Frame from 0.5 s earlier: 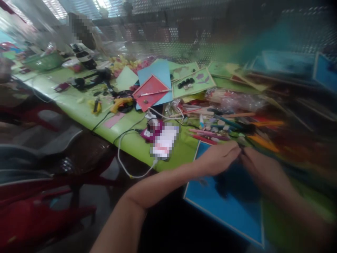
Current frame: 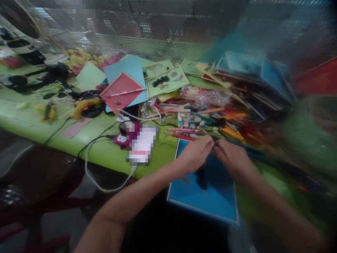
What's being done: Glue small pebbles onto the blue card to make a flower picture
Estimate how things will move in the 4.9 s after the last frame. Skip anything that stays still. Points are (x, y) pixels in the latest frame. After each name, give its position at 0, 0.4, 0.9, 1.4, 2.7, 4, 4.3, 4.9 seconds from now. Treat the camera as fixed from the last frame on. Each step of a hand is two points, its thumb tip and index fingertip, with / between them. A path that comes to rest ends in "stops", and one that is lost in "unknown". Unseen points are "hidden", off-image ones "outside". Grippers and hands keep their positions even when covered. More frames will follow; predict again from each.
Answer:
right hand: (213, 147)/(221, 155) (214, 148)/(221, 154) (214, 143)/(219, 152) (216, 144)/(218, 153) (219, 143)/(219, 154) stops

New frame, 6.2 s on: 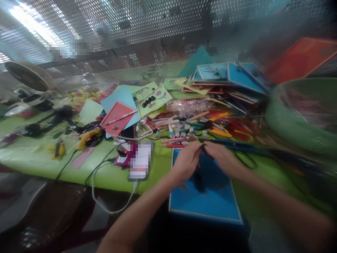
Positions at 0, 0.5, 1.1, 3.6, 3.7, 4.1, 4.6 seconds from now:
left hand: (201, 148)/(200, 155) (201, 148)/(200, 155) (201, 148)/(200, 155) (205, 152)/(208, 152) (202, 151)/(205, 154) (199, 147)/(198, 155) (200, 149)/(198, 157)

